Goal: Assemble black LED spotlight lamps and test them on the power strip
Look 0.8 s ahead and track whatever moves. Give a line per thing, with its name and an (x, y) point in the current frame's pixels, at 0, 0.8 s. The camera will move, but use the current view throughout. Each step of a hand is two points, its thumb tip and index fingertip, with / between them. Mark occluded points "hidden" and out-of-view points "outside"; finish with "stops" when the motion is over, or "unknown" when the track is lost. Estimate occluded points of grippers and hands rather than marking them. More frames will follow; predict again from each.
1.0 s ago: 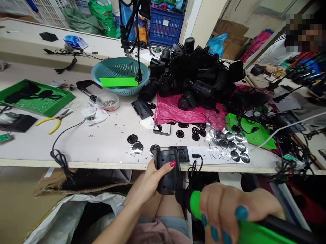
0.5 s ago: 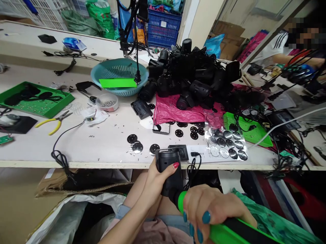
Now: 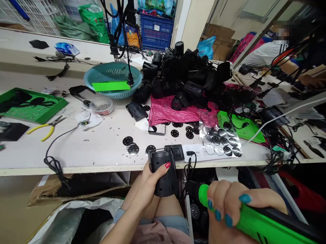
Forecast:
green electric screwdriver: (257, 220) (270, 172)
right hand: (265, 217)/(240, 203) (281, 176)/(225, 153)

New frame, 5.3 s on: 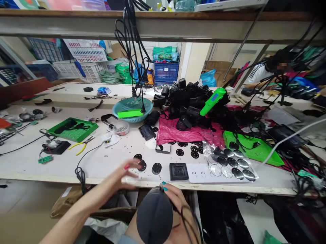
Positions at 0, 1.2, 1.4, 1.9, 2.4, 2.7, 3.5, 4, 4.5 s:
black LED spotlight lamp with cord: (155, 215) (152, 213) (155, 217) (149, 229) (143, 226) (145, 226) stops
left hand: (129, 171)/(140, 168) (147, 203)/(150, 200) (153, 209)/(154, 195) (143, 213)/(148, 212) (134, 210)/(137, 205) (136, 211)/(139, 209) (135, 218)/(141, 219) (134, 217)/(140, 216) (135, 216)/(141, 216)
right hand: (159, 224)/(165, 189) (200, 175)/(195, 175) (198, 174)/(191, 176) (195, 178)/(195, 167) (195, 175)/(196, 168) (196, 173)/(196, 169) stops

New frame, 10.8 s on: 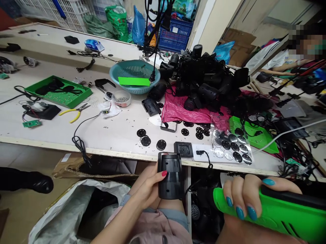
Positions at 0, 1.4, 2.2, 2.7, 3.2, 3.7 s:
black LED spotlight lamp with cord: (171, 176) (174, 182) (178, 183) (180, 185) (180, 183) (182, 181)
green electric screwdriver: hidden (265, 197) (256, 209) (267, 212) (305, 210) (297, 204)
left hand: (167, 174)/(168, 156) (164, 162)/(168, 156) (169, 161)/(173, 155) (176, 165)/(178, 159) (169, 161)/(173, 153) (168, 165)/(177, 155)

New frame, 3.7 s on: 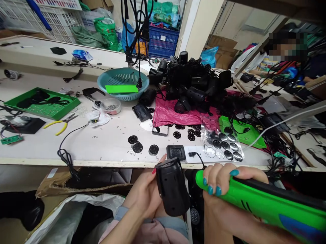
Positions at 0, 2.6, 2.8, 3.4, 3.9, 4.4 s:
black LED spotlight lamp with cord: (173, 187) (165, 178) (167, 178) (166, 169) (161, 172) (160, 174)
green electric screwdriver: (260, 200) (247, 223) (254, 223) (256, 185) (228, 105) (228, 105)
left hand: (158, 171)/(167, 160) (153, 158)/(179, 170) (156, 157)/(172, 162) (166, 172)/(158, 155) (152, 164)/(155, 154) (148, 157)/(159, 153)
right hand: (286, 215)/(242, 178) (256, 231)/(226, 215) (258, 226)/(232, 201) (303, 200)/(234, 161) (188, 156)/(206, 136) (162, 195)/(157, 163)

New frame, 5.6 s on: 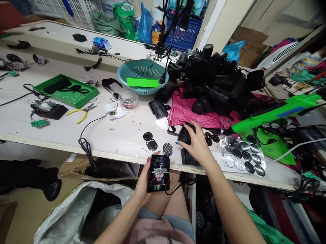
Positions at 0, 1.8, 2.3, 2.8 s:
black LED spotlight lamp with cord: (159, 174) (173, 185) (185, 197) (189, 203)
left hand: (153, 158)/(159, 152) (162, 163)/(170, 162) (188, 186)/(187, 172) (192, 192)/(188, 171)
right hand: (180, 141)/(183, 127) (185, 165)/(183, 170) (198, 161)/(183, 163) (192, 159)/(185, 179)

